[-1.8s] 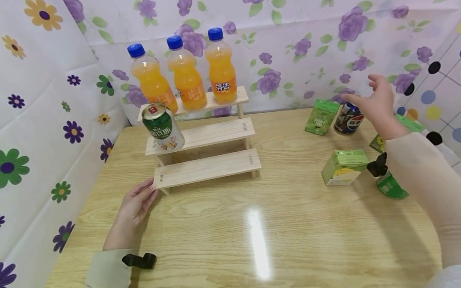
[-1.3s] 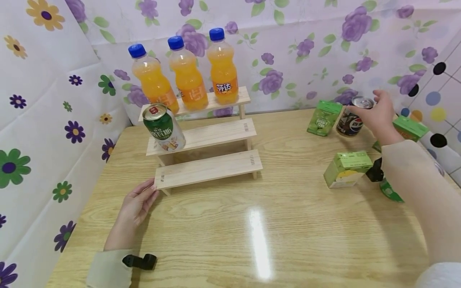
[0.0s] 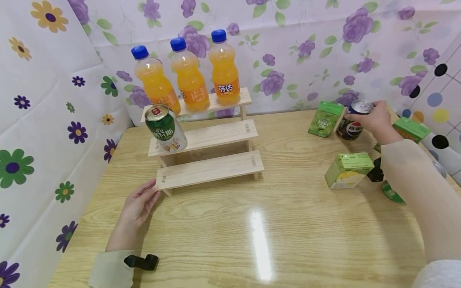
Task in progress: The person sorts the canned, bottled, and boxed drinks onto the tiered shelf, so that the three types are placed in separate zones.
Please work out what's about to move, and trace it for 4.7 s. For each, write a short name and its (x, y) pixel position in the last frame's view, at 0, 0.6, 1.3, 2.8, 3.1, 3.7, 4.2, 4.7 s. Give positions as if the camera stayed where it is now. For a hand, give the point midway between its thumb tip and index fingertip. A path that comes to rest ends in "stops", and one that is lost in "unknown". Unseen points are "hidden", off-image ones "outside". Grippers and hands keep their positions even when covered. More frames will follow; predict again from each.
dark blue Pepsi can: (353, 122) (354, 127) (355, 132) (333, 100) (310, 106) (271, 107) (240, 113) (216, 120)
right hand: (354, 109) (347, 117) (345, 121) (327, 89) (305, 97) (265, 98) (232, 104) (208, 109)

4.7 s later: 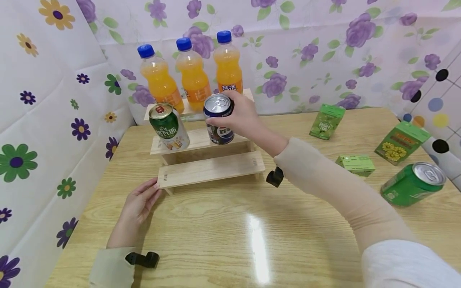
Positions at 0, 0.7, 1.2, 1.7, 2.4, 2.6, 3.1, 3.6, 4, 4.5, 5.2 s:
dark blue Pepsi can: (220, 119) (206, 124) stops
right hand: (212, 108) (196, 114) (195, 112) (194, 112) (215, 110) (233, 111) (288, 112) (356, 120) (402, 131) (426, 155) (416, 174)

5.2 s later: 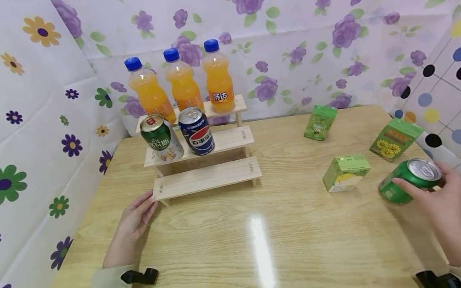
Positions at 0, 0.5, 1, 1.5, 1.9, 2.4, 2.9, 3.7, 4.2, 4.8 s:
green Sprite can: (409, 181) (411, 181) (419, 169) (416, 140) (388, 121) (329, 107) (276, 107) (236, 118) (228, 123) (225, 122)
right hand: (410, 170) (410, 171) (418, 158) (411, 125) (383, 107) (323, 98) (269, 99) (229, 111) (220, 115) (218, 114)

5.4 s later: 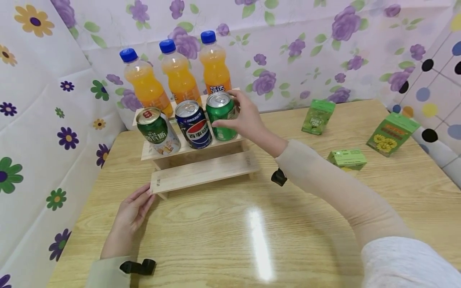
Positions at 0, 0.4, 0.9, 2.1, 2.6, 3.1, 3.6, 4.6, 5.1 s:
green and yellow lemon drink carton: (346, 161) (346, 161) (346, 161) (346, 161) (346, 161) (343, 170) (338, 175) (293, 176) (251, 171)
right hand: (217, 109) (238, 110) (283, 114) (351, 144) (347, 157) (345, 159) (342, 165) (300, 164) (259, 161)

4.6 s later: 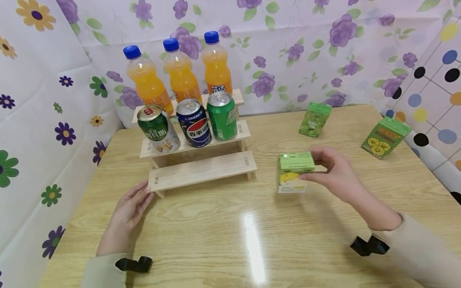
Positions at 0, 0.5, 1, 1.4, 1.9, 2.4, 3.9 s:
green and yellow lemon drink carton: (295, 172) (253, 167) (208, 163) (183, 163) (165, 169) stops
right hand: (298, 164) (259, 160) (213, 155) (188, 156) (170, 161) (168, 158) (261, 135)

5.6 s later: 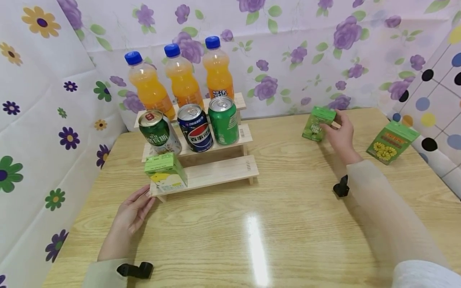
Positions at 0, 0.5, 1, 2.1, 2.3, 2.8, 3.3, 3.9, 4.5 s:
green tea carton: (318, 124) (319, 126) (319, 131) (301, 147) (290, 151) (254, 157) (223, 161) (206, 162) (202, 162)
right hand: (322, 116) (321, 120) (321, 125) (305, 137) (294, 141) (258, 147) (228, 151) (211, 153) (207, 152)

